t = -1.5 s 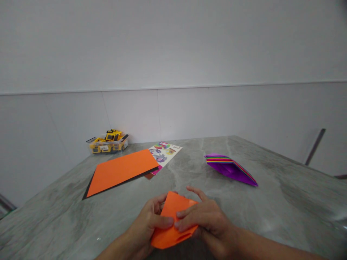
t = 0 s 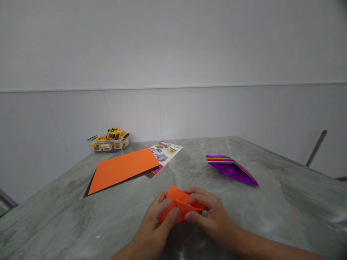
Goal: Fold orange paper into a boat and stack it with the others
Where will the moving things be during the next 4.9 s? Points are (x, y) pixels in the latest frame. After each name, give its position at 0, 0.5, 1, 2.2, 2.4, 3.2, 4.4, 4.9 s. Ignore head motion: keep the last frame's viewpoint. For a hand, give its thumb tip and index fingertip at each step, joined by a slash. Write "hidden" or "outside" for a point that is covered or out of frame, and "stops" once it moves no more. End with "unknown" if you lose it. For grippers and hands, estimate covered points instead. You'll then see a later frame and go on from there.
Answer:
folded orange origami paper: (179, 203) (174, 200) (172, 196) (185, 192) (186, 193) stops
left hand: (180, 206)/(185, 214) (173, 198)/(180, 214) (171, 197)/(175, 214) (175, 206)/(172, 208) (176, 208)/(175, 209) (172, 200)/(166, 205) (166, 191)/(175, 190) (174, 200)/(177, 190)
right hand: (184, 213)/(185, 213) (189, 195)/(187, 206) (195, 189)/(185, 181) (188, 206)/(181, 201) (187, 209)/(181, 204) (188, 203)/(183, 199) (188, 205)/(182, 202) (187, 205)/(182, 205)

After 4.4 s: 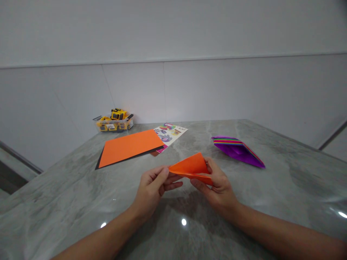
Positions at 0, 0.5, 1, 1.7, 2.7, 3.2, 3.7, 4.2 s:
folded orange origami paper: (193, 168) (191, 170) (192, 171) (184, 192) (179, 188) (175, 194) (179, 199) (180, 199)
left hand: (170, 168)/(179, 167) (178, 175)/(181, 167) (168, 169)/(172, 160) (191, 199)/(186, 206) (175, 179)/(179, 195) (177, 175)/(176, 188) (182, 180)/(181, 193) (180, 178)/(182, 193)
right hand: (192, 180)/(186, 178) (191, 180)/(186, 180) (192, 177)/(187, 180) (178, 208)/(182, 210) (191, 175)/(181, 189) (195, 172)/(207, 202) (193, 180)/(203, 211) (191, 182)/(194, 206)

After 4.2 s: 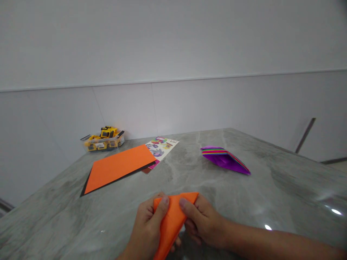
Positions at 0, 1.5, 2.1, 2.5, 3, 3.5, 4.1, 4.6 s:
folded orange origami paper: (172, 218) (180, 217) (179, 214) (177, 214) (176, 210) (170, 203) (164, 197) (164, 198)
left hand: (170, 195)/(174, 212) (182, 218)/(186, 254) (182, 211)/(183, 242) (179, 213)/(178, 241) (176, 212)/(181, 244) (170, 205)/(174, 236) (163, 195)/(167, 223) (162, 191)/(166, 216)
right hand: (181, 199)/(187, 224) (180, 210)/(196, 236) (178, 213)/(194, 228) (178, 217)/(195, 230) (176, 220)/(185, 238) (175, 220)/(177, 237) (179, 217)/(197, 243) (177, 227)/(195, 244)

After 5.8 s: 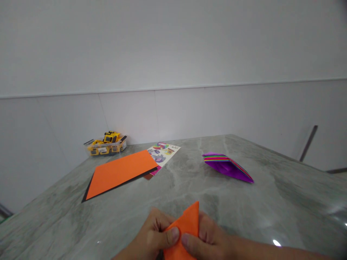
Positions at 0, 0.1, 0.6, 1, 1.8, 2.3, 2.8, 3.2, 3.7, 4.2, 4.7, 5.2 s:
folded orange origami paper: (183, 233) (181, 231) (181, 234) (186, 238) (178, 217) (170, 205) (166, 197) (167, 199) (165, 199) (175, 215) (180, 226) (187, 234)
left hand: (181, 231)/(171, 258) (180, 228)/(170, 252) (180, 234)/(166, 255) (181, 239)/(160, 255) (177, 207)/(174, 231) (165, 197)/(161, 222) (162, 198)/(160, 223) (162, 205)/(161, 227) (160, 191)/(157, 218) (173, 203)/(167, 228) (184, 221)/(180, 250) (183, 234)/(165, 254)
right hand: (184, 238)/(193, 254) (184, 232)/(190, 250) (185, 230)/(194, 249) (187, 221)/(208, 250) (180, 222)/(192, 248) (180, 237)/(194, 256) (176, 212)/(191, 239) (174, 209)/(194, 240) (178, 245)/(196, 246) (178, 243)/(204, 249) (183, 225)/(195, 248) (183, 240)/(199, 255)

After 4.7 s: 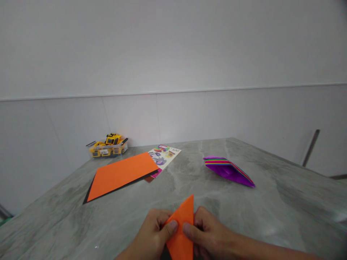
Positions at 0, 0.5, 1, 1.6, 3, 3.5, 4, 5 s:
folded orange origami paper: (182, 229) (189, 238) (192, 240) (199, 246) (180, 222) (182, 220) (179, 226) (176, 218)
left hand: (186, 224)/(182, 254) (185, 237)/(167, 257) (190, 249)/outside (197, 255)/outside (189, 250)/(193, 202) (182, 247)/(191, 200) (174, 240)/(190, 213) (185, 215)/(184, 200)
right hand: (185, 228)/(197, 253) (185, 242)/(201, 259) (189, 239)/outside (193, 210)/(218, 252) (184, 232)/(175, 223) (185, 231)/(176, 224) (189, 229)/(182, 222) (180, 246)/(172, 203)

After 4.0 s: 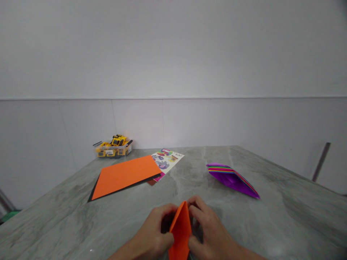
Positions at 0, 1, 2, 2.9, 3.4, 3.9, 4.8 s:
folded orange origami paper: (181, 231) (178, 222) (186, 226) (186, 222) (183, 222) (181, 228) (182, 222)
left hand: (176, 244)/(192, 219) (187, 220)/(186, 205) (179, 224)/(187, 202) outside/(186, 199) (190, 242)/(192, 216) (190, 253)/(191, 222) (183, 226)/(183, 218)
right hand: (191, 235)/(184, 228) (181, 252)/(175, 207) outside/(184, 206) outside/(187, 217) (188, 241)/(188, 225) (190, 225)/(188, 218) (189, 203)/(190, 212)

